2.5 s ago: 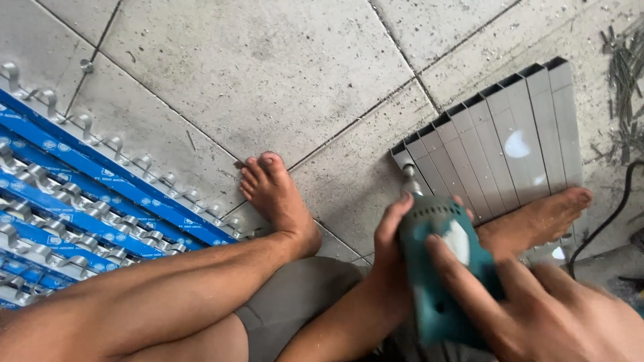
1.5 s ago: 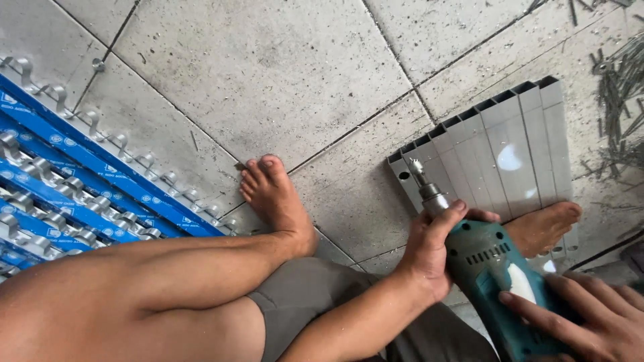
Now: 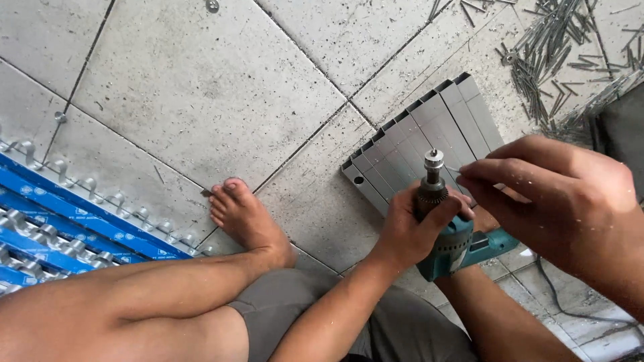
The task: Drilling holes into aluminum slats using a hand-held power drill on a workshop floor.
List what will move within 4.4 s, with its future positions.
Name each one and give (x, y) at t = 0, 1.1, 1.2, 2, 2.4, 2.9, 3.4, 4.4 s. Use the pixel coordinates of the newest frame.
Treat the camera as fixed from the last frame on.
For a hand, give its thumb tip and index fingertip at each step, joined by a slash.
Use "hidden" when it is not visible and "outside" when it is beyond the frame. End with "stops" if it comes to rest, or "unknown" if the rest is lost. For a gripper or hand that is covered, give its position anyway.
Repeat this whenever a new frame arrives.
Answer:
teal power drill: (446, 239) (456, 239) (458, 239) (452, 246) (452, 246) (453, 251) (454, 249) (450, 244)
small round metal cutout disc: (434, 157) (439, 156) (442, 157) (440, 165) (430, 108) (419, 46) stops
thin metal pin: (453, 170) (464, 162) (458, 160) hidden hidden hidden hidden hidden
left hand: (460, 204)/(460, 210) (466, 204)/(469, 204) (466, 205)/(472, 211) (457, 213)/(466, 211) (464, 213)/(470, 217) (415, 171)/(429, 190) (419, 182)/(425, 185) (415, 182)/(418, 183)
right hand: (476, 190)/(475, 173) (497, 175)/(482, 161) (489, 176)/(478, 164) (467, 170)/(465, 137) (486, 135)/(494, 100) (497, 319)/(480, 227) (486, 320)/(456, 244) (478, 321)/(456, 243)

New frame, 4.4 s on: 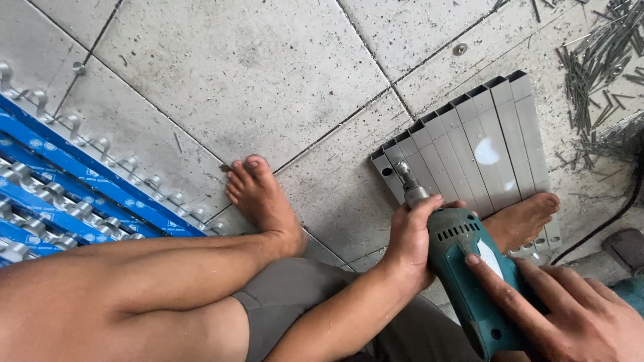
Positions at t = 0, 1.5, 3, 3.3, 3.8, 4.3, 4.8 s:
teal power drill: (468, 269) (465, 261) (456, 258) (461, 255) (452, 248) (471, 259) (475, 256)
left hand: (438, 200)/(439, 200) (436, 194)/(447, 199) (426, 191)/(442, 195) (430, 189)/(448, 193) (423, 189)/(432, 188) (434, 196)/(441, 194) (444, 194)/(447, 187)
right hand: (489, 352)/(474, 268) (485, 330)/(462, 245) (499, 280)/(451, 235) (494, 312)/(463, 237) (494, 311)/(463, 229) (482, 342)/(481, 251) (481, 340)/(489, 248)

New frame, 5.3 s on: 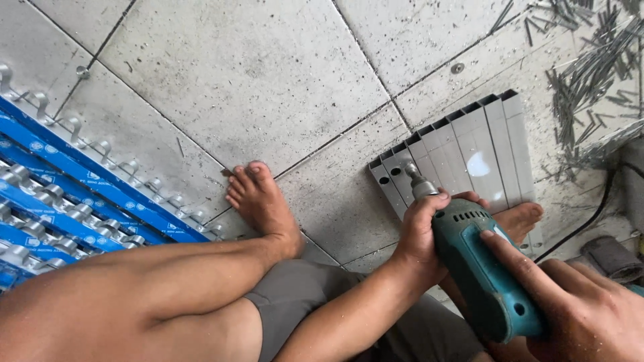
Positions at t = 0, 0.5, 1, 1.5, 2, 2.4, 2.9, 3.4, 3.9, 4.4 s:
teal power drill: (475, 256) (474, 258) (475, 257) (488, 265) (485, 256) (493, 265) (501, 263) (566, 253) (640, 241) (537, 232)
left hand: (443, 199)/(445, 200) (440, 199)/(444, 193) (440, 190)/(450, 192) (448, 195)/(482, 203) (455, 191)/(487, 200) (463, 199)/(493, 206) (425, 192)/(465, 200) (486, 194)/(525, 171) (489, 191)/(519, 153) (459, 210)/(470, 201)
right hand: (519, 313)/(491, 234) (504, 333)/(484, 242) (513, 333)/(482, 237) (494, 356)/(495, 257) (536, 314)/(498, 245) (521, 328)/(509, 255) (555, 315)/(529, 249) unknown

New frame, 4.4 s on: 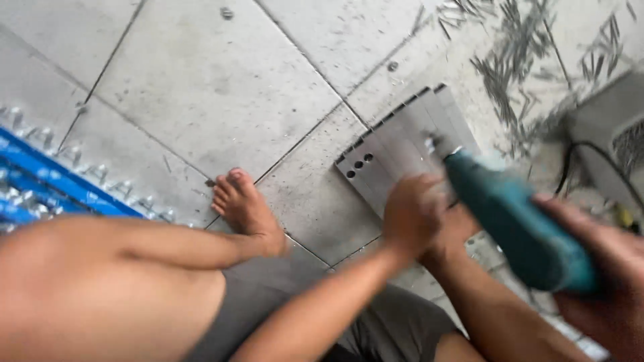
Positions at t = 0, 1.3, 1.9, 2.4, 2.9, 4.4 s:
teal power drill: (508, 216) (445, 216) (443, 216) (441, 215) (443, 212) (449, 218)
left hand: (431, 201)/(438, 191) (422, 164)/(429, 165) (414, 163)/(426, 163) (408, 161)/(420, 160) (411, 162)/(433, 162) (416, 167)/(436, 163)
right hand: (443, 217)/(440, 196) (471, 261)/(457, 200) (464, 279)/(449, 203) (462, 289)/(439, 205) (492, 255)/(450, 197) (497, 256)/(459, 208)

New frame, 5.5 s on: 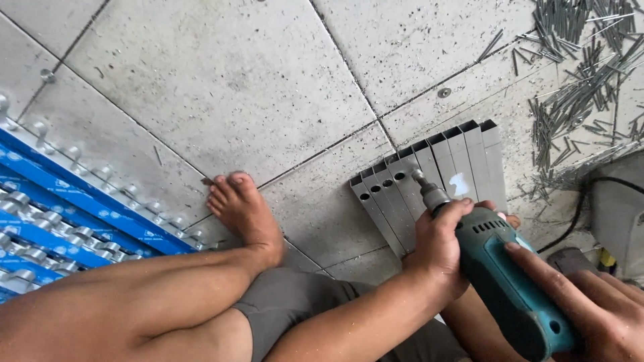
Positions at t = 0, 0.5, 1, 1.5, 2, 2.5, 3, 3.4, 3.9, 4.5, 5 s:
teal power drill: (501, 268) (507, 267) (501, 264) (500, 264) (496, 261) (488, 262) (490, 262) (477, 263) (469, 256) (480, 260) (495, 274)
left hand: (468, 207)/(476, 204) (469, 205)/(473, 201) (465, 200)/(481, 201) (465, 201)/(476, 199) (466, 202)/(469, 202) (457, 199)/(483, 203) (456, 198)/(482, 202) (447, 203)/(475, 201) (443, 196)/(453, 193) (455, 191)/(485, 197) (466, 206)/(501, 218)
right hand: (521, 325)/(514, 244) (536, 309)/(516, 242) (542, 315)/(511, 239) (543, 300)/(511, 236) (551, 299)/(510, 236) (541, 302)/(499, 241) (560, 318)/(503, 233) (517, 303)/(487, 240) (528, 298)/(482, 231) (530, 313)/(506, 245) (526, 331)/(518, 262)

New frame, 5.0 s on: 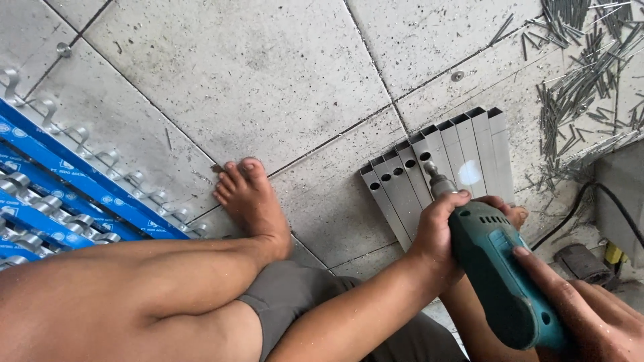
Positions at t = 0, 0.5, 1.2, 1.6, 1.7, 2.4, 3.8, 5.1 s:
teal power drill: (495, 261) (506, 259) (513, 253) (508, 255) (506, 253) (493, 252) (508, 263) (508, 256)
left hand: (465, 194)/(499, 205) (483, 190)/(509, 198) (479, 184)/(503, 189) (473, 189)/(475, 183) (471, 188)/(479, 185) (463, 184)/(471, 184) (476, 195)/(480, 197) (473, 191)/(478, 185)
right hand: (528, 319)/(518, 249) (546, 318)/(536, 243) (576, 342)/(531, 234) (537, 318)/(523, 233) (542, 315)/(522, 232) (553, 311)/(511, 234) (541, 312)/(527, 246) (548, 309)/(519, 242)

